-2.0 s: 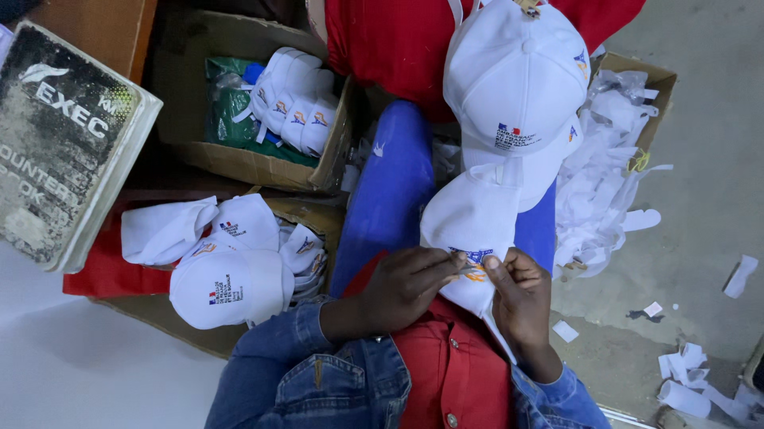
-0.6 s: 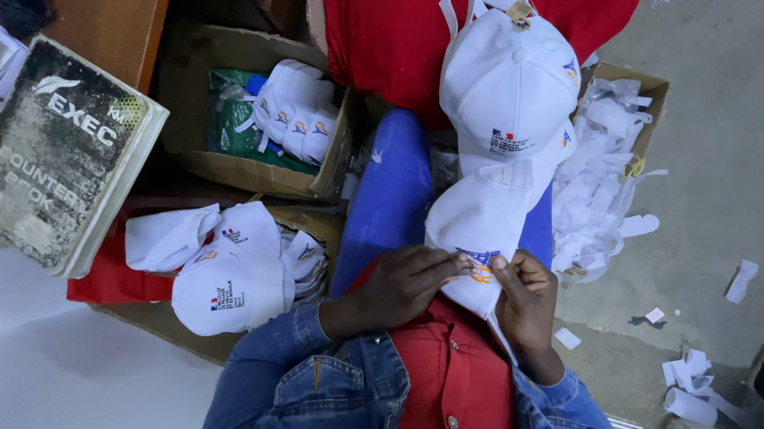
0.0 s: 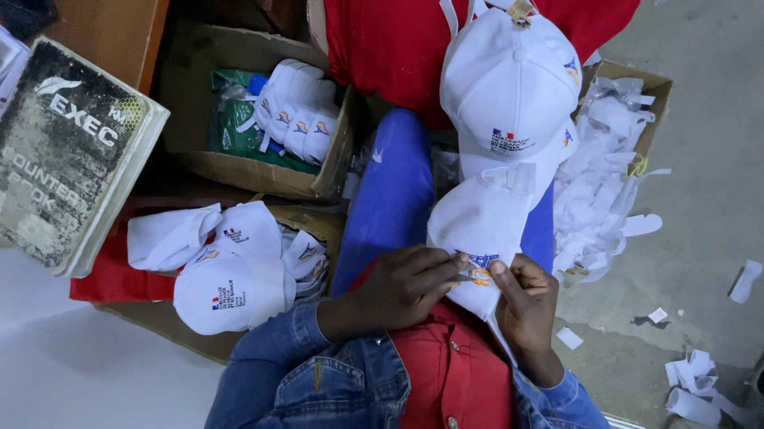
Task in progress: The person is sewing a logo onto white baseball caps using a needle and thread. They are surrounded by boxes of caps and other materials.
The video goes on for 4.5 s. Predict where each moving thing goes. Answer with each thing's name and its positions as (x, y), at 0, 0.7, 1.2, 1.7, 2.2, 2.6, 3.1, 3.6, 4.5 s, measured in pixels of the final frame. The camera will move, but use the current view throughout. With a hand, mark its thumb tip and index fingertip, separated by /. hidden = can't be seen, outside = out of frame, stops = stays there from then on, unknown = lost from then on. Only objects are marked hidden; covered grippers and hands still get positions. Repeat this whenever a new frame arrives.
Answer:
small metal thread snips: (466, 275) (464, 275) (460, 277) (462, 278) (460, 273) (455, 266) (457, 259) (457, 264) hidden
left hand: (455, 282)/(464, 261) (454, 280)/(465, 262) (454, 284)/(465, 261) (453, 285)/(463, 266) (450, 279)/(464, 263) (453, 279)/(463, 248) (462, 266)/(458, 261) (454, 276)/(471, 240) (452, 265)/(449, 268)
right hand: (495, 264)/(489, 272) (494, 266)/(487, 269) (492, 267)/(486, 269) (493, 266)/(486, 270) (491, 268)/(486, 274) (495, 265)/(490, 275) (503, 258)/(496, 273) (512, 260)/(505, 264) (497, 260)/(492, 264)

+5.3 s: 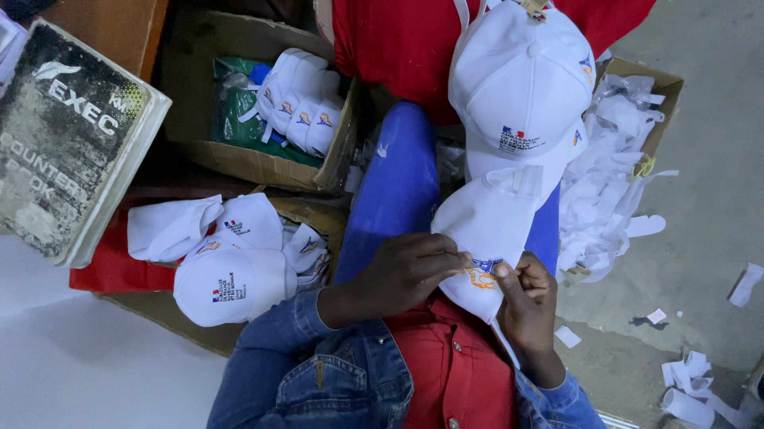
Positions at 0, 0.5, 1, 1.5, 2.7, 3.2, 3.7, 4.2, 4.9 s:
white cap with Eiffel Tower embroidery: (485, 237) (500, 237) (506, 235) (514, 234) (515, 236) (519, 235) (520, 232) (514, 234) (513, 236)
small metal thread snips: hidden (461, 267) (468, 262) (478, 265) (481, 272) (480, 268) (488, 265) (482, 262) (480, 270)
left hand: (462, 267)/(463, 268) (461, 274)/(467, 253) (464, 270)/(468, 249) (472, 275)/(482, 246) (471, 278)/(481, 258) (471, 278)/(482, 251) (473, 277)/(491, 262) (470, 270)/(478, 252) (468, 276)/(481, 256)
right hand: (503, 266)/(505, 274) (531, 257)/(517, 247) (530, 259)/(519, 259) (542, 259)/(529, 248) (542, 264)/(531, 269) (540, 269)/(530, 278) (541, 266)/(533, 276) (542, 266)/(530, 258) (542, 264)/(530, 251)

